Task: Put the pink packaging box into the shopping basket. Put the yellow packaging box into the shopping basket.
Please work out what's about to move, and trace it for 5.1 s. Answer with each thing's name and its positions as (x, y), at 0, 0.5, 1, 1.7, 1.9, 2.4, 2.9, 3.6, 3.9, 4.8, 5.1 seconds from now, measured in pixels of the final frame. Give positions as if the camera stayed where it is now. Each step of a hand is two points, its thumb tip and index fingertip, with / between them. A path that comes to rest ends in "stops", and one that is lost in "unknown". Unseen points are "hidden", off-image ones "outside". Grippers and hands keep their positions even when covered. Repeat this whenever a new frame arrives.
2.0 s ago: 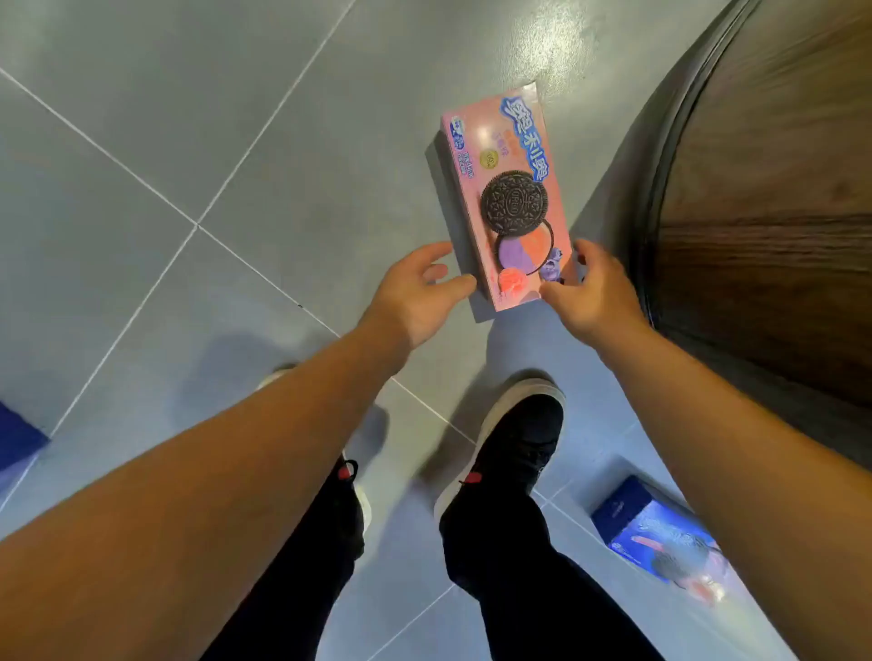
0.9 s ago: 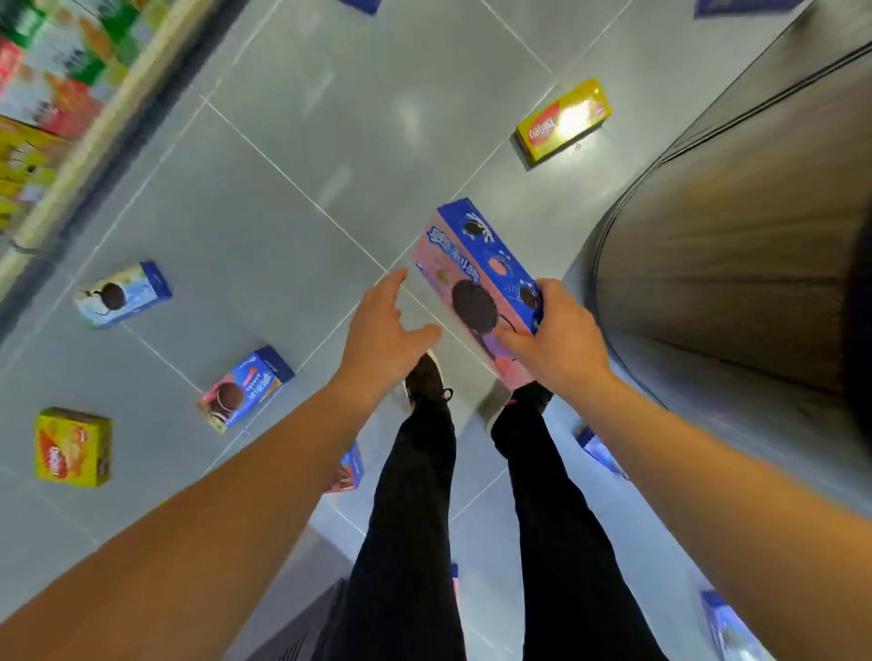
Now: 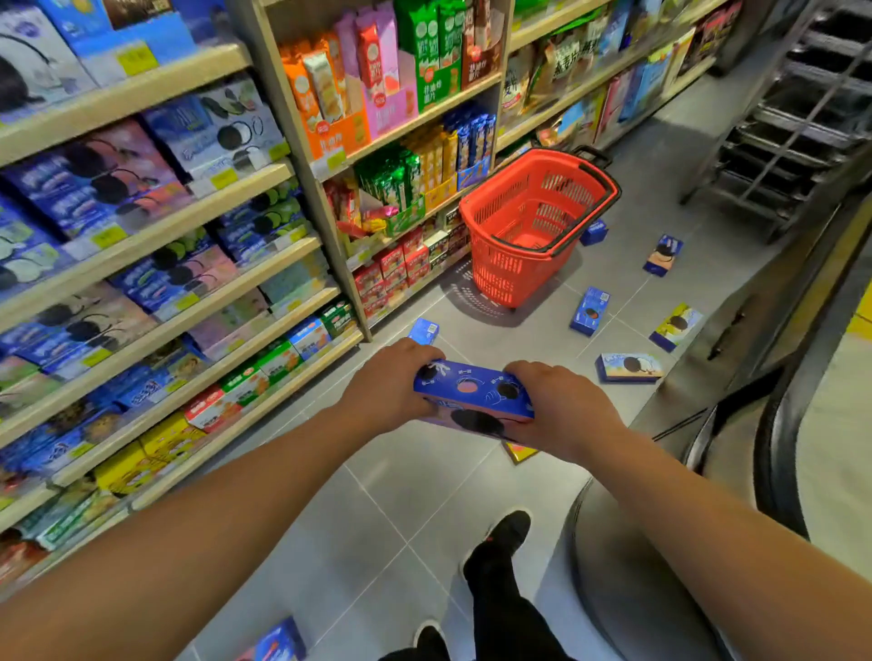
pink Oreo box: (473, 398) (532, 222) (538, 134) (568, 125) (568, 143) (548, 211) (542, 234) (547, 223) stops
left hand: (439, 409)/(444, 359) (501, 234)/(502, 197) (511, 140)/(522, 118) (554, 122)/(558, 114) (555, 137)/(556, 134) (534, 208)/(540, 202) (532, 234)/(535, 226) (545, 193)/(540, 189) (559, 173)/(556, 169) (621, 286)/(631, 286) (589, 325)/(604, 326)
right hand: (492, 424)/(503, 381) (550, 233)/(558, 217) (552, 145)/(558, 133) (580, 135)/(586, 130) (581, 153)/(583, 148) (562, 218)/(562, 210) (555, 235)/(556, 234) (551, 197)/(562, 195) (576, 184)/(586, 183) (618, 323)/(637, 340) (565, 357)/(578, 378)

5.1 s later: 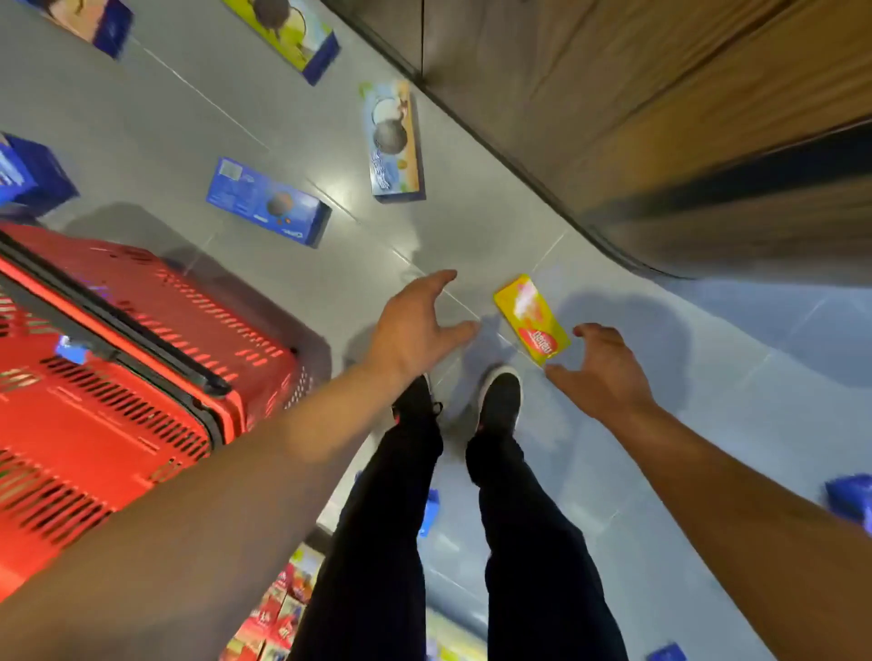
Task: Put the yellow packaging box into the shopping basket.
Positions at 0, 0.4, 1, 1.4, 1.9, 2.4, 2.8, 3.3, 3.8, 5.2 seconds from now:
yellow Nabati wafer box: (531, 319) (531, 319) (536, 339) (546, 371) (344, 448) outside outside (33, 380) (136, 333) (104, 346)
left hand: (476, 327)/(452, 274) (507, 344)/(488, 313) (534, 324)/(514, 317) (516, 368)/(500, 355) (178, 586)/(114, 517) outside outside outside (71, 390)/(48, 382) (2, 405)/outside
right hand: (545, 372)/(573, 335) (540, 377)/(563, 353) (558, 347)/(573, 349) (590, 366)/(611, 339) (425, 492)/(443, 407) outside outside outside (89, 316)/(71, 300) (35, 374)/(4, 338)

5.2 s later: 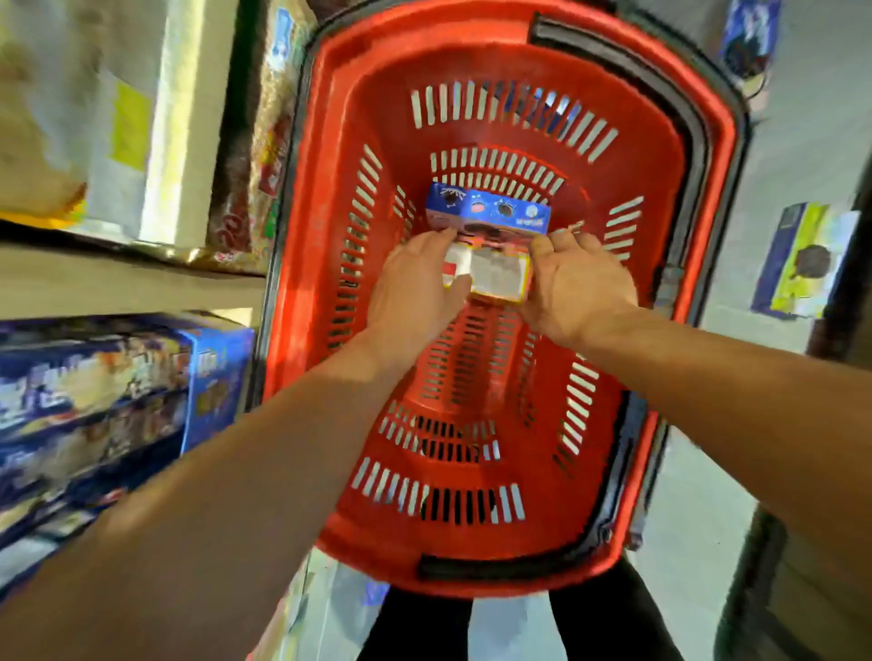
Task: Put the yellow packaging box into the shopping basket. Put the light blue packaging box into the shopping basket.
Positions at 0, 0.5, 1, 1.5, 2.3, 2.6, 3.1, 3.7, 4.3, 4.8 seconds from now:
light blue coconut Oreo box: (752, 413) (752, 413) (752, 413) (752, 413) (758, 410) (782, 421) outside outside (529, 575) (489, 292)
left hand: (464, 276)/(449, 232) (579, 422)/(553, 346) outside (808, 472)/(795, 427) (714, 426)/(721, 413) (741, 438)/(740, 412) outside outside outside/(414, 503) (422, 303)/(441, 256)
right hand: (518, 300)/(534, 247) (710, 501)/(739, 422) outside (829, 530)/(851, 506) (730, 431)/(729, 429) (762, 442)/(762, 444) outside outside (657, 614)/(644, 484) (564, 298)/(552, 258)

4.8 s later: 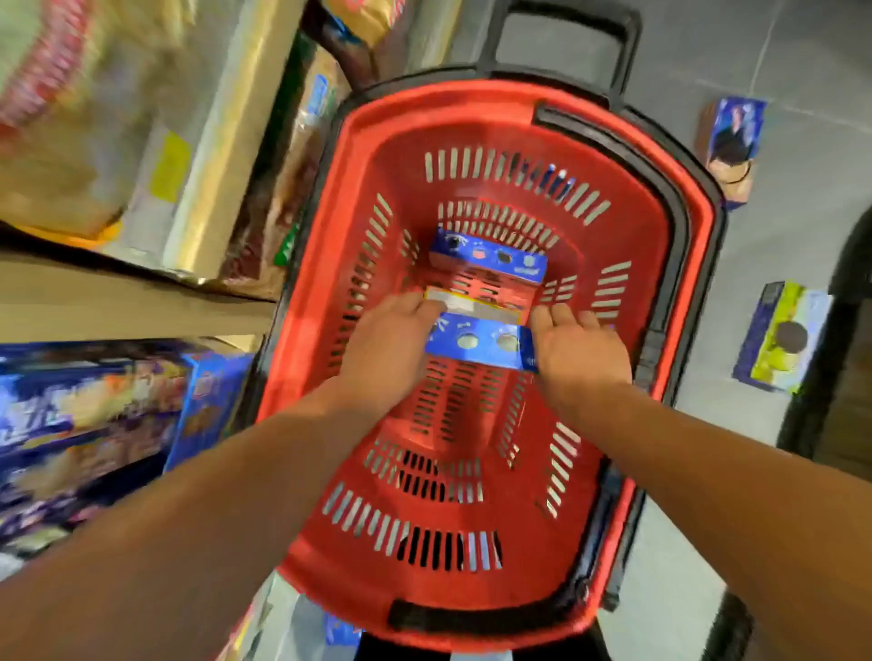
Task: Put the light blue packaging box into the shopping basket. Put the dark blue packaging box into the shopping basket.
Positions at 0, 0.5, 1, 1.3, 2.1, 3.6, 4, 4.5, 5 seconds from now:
light blue coconut Oreo box: (480, 342) (475, 287) stops
dark blue Oreo box: (633, 377) (633, 377) (633, 377) (633, 377) (633, 377) (738, 434) outside outside (525, 514)
left hand: (419, 347)/(440, 305) (438, 283)/(446, 252) (459, 319)/(453, 282) (508, 376)/(498, 326) (838, 554)/(821, 494) (738, 454)/(696, 432) (865, 604)/outside outside (414, 523)/(401, 476)
right hand: (547, 354)/(539, 317) (520, 284)/(521, 264) (519, 332)/(527, 296) (575, 419)/(582, 366) outside (760, 482)/(759, 461) outside outside (631, 496)/(636, 487)

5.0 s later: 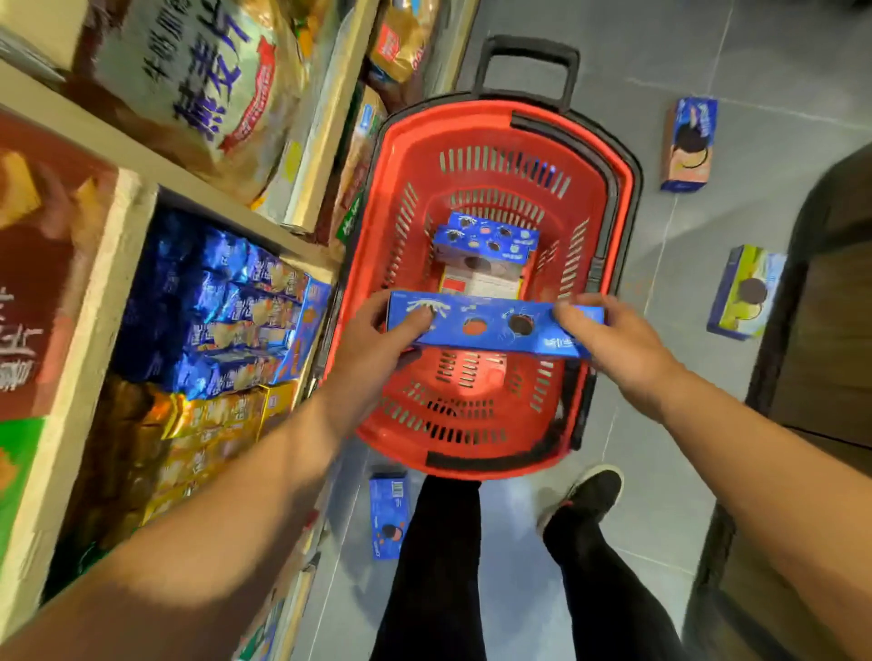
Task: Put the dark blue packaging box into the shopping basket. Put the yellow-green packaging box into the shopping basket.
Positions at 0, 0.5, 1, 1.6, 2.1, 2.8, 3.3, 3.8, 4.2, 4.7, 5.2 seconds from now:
dark blue Oreo box: (493, 324) (456, 314) (462, 293) (476, 270) stops
yellow-green Oreo box: (747, 292) (747, 292) (747, 292) (747, 292) (747, 292) (747, 292) (747, 292) (744, 288) (737, 296) (769, 272) (777, 269)
left hand: (433, 311)/(426, 301) (410, 305)/(404, 295) (426, 278)/(414, 263) (457, 263)/(439, 247) (455, 273)/(450, 259) (761, 300)/(741, 279) (759, 300)/(742, 289) (725, 313)/(709, 300) (724, 311)/(711, 308) (780, 293)/(761, 277) (814, 354)/(784, 314)
right hand: (550, 312)/(558, 315) (493, 315)/(513, 300) (490, 317)/(500, 285) (497, 284)/(515, 256) (488, 294)/(505, 271) (782, 351)/(802, 334) (781, 330)/(798, 327) (736, 322)/(754, 322) (741, 320)/(747, 329) (792, 301)/(789, 297) (849, 337)/(854, 307)

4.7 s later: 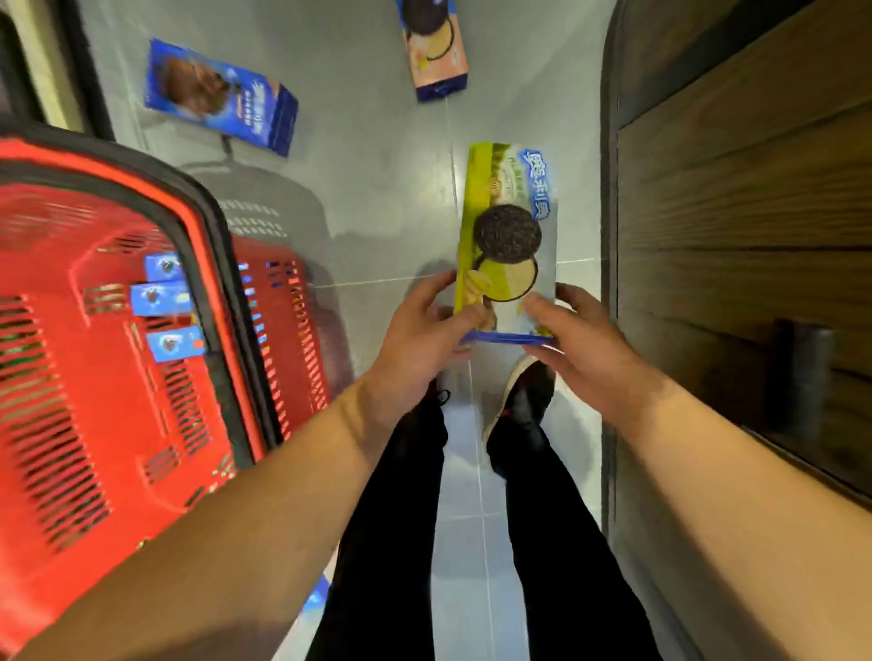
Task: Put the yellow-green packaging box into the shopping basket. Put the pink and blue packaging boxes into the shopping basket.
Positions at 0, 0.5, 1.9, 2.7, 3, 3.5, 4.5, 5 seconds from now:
yellow-green Oreo box: (507, 241) (368, 376) (188, 390) (239, 355) (260, 387) (260, 387) hidden hidden
left hand: (490, 308)/(473, 276) (365, 622)/(328, 527) (98, 415)/(101, 411) (171, 377)/(155, 372) (120, 445)/(79, 437) outside unknown
right hand: (526, 297)/(526, 286) (419, 565)/(438, 476) (197, 418)/(179, 377) (234, 368)/(213, 318) (170, 440)/(157, 379) outside unknown

